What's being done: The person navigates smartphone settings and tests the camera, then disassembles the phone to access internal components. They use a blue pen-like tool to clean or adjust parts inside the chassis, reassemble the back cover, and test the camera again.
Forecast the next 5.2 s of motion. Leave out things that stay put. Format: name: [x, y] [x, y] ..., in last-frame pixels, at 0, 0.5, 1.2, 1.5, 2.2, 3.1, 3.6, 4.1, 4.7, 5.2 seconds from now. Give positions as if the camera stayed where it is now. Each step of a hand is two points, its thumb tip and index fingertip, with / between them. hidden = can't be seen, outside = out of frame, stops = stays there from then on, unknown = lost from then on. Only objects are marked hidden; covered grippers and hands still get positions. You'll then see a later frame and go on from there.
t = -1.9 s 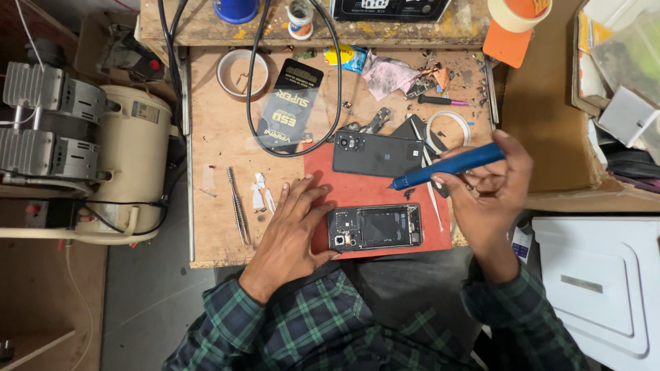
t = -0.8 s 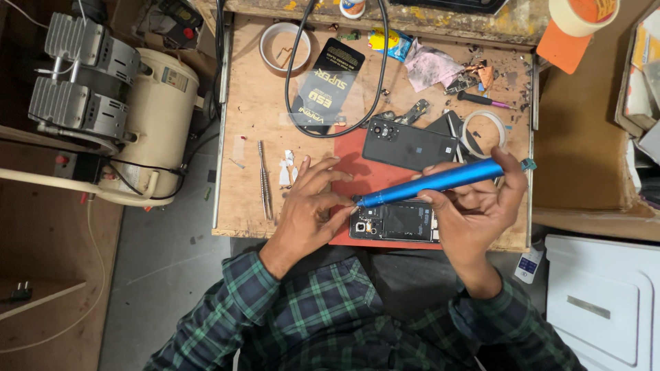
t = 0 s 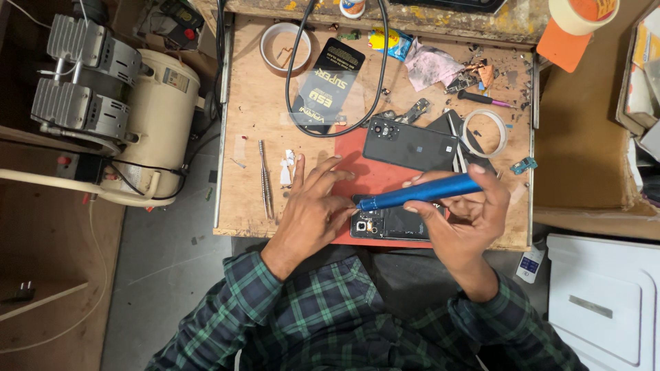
blue electric screwdriver: [423, 193] [408, 202] [402, 204] [391, 205] [387, 209] [471, 161] [444, 186] [430, 190] [409, 204] [397, 208]
left hand: [353, 217]/[350, 210] [354, 227]/[354, 209] [351, 252]/[358, 190] [352, 252]/[360, 190] [352, 252]/[358, 192] [355, 235]/[353, 211] [363, 224]/[364, 209] [358, 224]/[353, 218] [351, 254]/[358, 185] [349, 252]/[358, 193]
right hand: [412, 201]/[470, 166] [398, 214]/[447, 182] [382, 216]/[420, 187] [369, 218]/[400, 191] [369, 220]/[395, 198] [459, 169]/[510, 127] [434, 192]/[502, 155] [423, 201]/[483, 156] [400, 217]/[444, 179] [381, 224]/[421, 192]

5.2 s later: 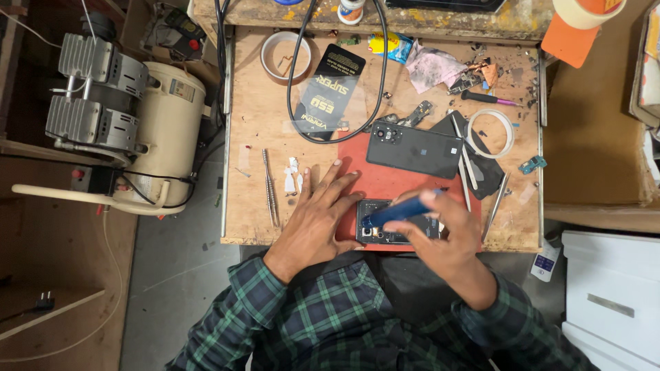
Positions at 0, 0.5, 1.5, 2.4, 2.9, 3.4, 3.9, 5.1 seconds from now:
blue electric screwdriver: [402, 210] [380, 233] [492, 167] [488, 166] [455, 193] [451, 213] [411, 223] [401, 248]
left hand: [356, 255]/[363, 196] [356, 249]/[363, 198] [361, 252]/[362, 199] [368, 226]/[366, 206] [378, 233]/[375, 227] [377, 232]/[374, 224] [358, 256]/[368, 195] [360, 252]/[368, 198]
right hand: [387, 226]/[425, 194] [365, 244]/[381, 232] [479, 172]/[538, 137] [473, 172]/[540, 131] [443, 200]/[509, 157] [437, 221]/[509, 185] [398, 236]/[436, 199] [386, 263]/[416, 245]

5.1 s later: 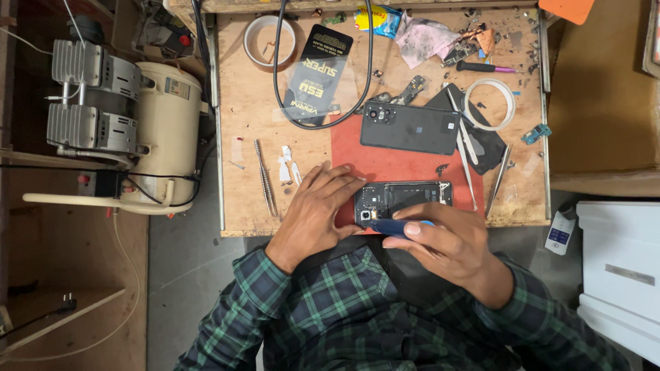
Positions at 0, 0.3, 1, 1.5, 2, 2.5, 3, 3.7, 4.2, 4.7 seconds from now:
blue electric screwdriver: [396, 228] [395, 235] [514, 130] [493, 142] [442, 177] [441, 185] [422, 202] [435, 200] [423, 206] [403, 211]
left hand: [360, 235]/[364, 179] [360, 234]/[364, 179] [359, 234]/[362, 182] [366, 213]/[362, 186] [372, 209]/[365, 201] [368, 209]/[362, 204] [360, 213]/[356, 206] [353, 208]/[347, 202] [344, 199]/[336, 195] [349, 203]/[337, 200]
right hand: [384, 243]/[409, 223] [379, 250]/[396, 236] [502, 135]/[579, 93] [483, 148]/[557, 109] [435, 184]/[501, 149] [431, 193]/[497, 158] [416, 212]/[463, 183] [424, 210]/[482, 177] [416, 219]/[456, 181] [395, 223]/[426, 188]

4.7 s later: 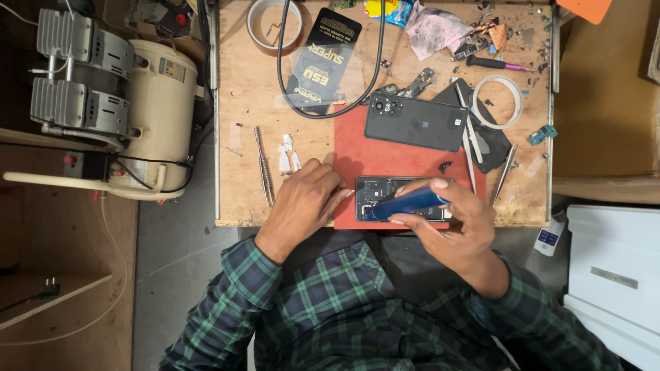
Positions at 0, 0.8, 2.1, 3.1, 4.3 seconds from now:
blue electric screwdriver: [406, 203] [425, 194] [414, 203] [386, 232] [447, 183]
left hand: [349, 194]/[337, 191] [360, 222]/[353, 211] [357, 219]/[358, 213] [354, 199]/[340, 194] [358, 214]/[352, 206]
right hand: [397, 216]/[433, 179] [415, 203]/[469, 161] [405, 216]/[449, 179] [369, 246]/[403, 224] [434, 192]/[512, 156]

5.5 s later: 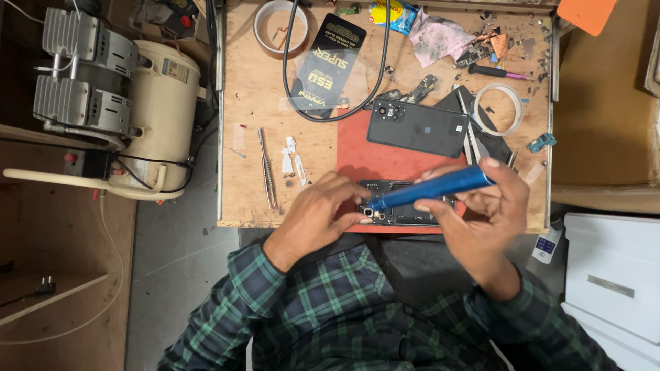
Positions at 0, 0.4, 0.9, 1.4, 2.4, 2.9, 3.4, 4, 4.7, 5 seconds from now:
blue electric screwdriver: [430, 190] [423, 161] [398, 163] [384, 166] [481, 146] [528, 128] [492, 137] [434, 146] [421, 159] [428, 149]
left hand: [365, 221]/[363, 195] [356, 236]/[358, 175] [356, 234]/[360, 176] [358, 235]/[360, 177] [356, 234]/[362, 177] [357, 237]/[359, 199] [358, 205]/[356, 184] [356, 200]/[352, 193] [357, 206]/[348, 195] [365, 232]/[359, 176]
right hand: [422, 197]/[481, 158] [415, 172]/[465, 132] [394, 182]/[434, 142] [369, 194]/[401, 159] [438, 165]/[494, 132] [503, 133]/[571, 93] [479, 147]/[563, 100] [423, 162]/[496, 118] [400, 195]/[464, 151] [413, 169]/[473, 128]

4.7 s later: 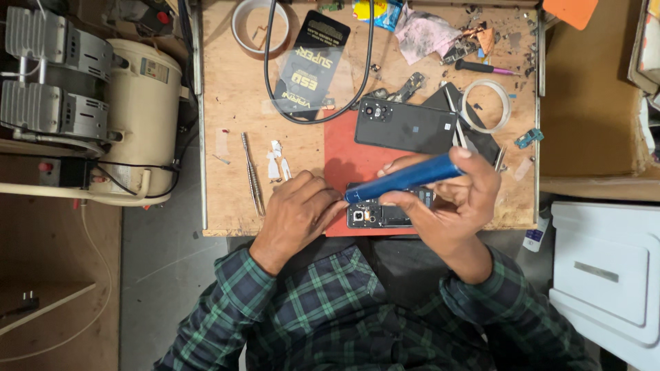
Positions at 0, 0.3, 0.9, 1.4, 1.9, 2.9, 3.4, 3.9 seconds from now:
blue electric screwdriver: [404, 179] [413, 159] [403, 164] [394, 185] [400, 195] [524, 143] [529, 149] [561, 198]
left hand: [346, 207]/[337, 196] [356, 233]/[348, 176] [354, 239]/[348, 179] [354, 239]/[350, 178] [354, 239]/[349, 179] outside outside outside
right hand: [389, 196]/[451, 150] [402, 168]/[461, 125] [391, 174]/[439, 131] [371, 189]/[416, 160] [366, 196]/[406, 173] [506, 132]/[531, 92] [507, 149]/[523, 117] [401, 234]/[398, 181]

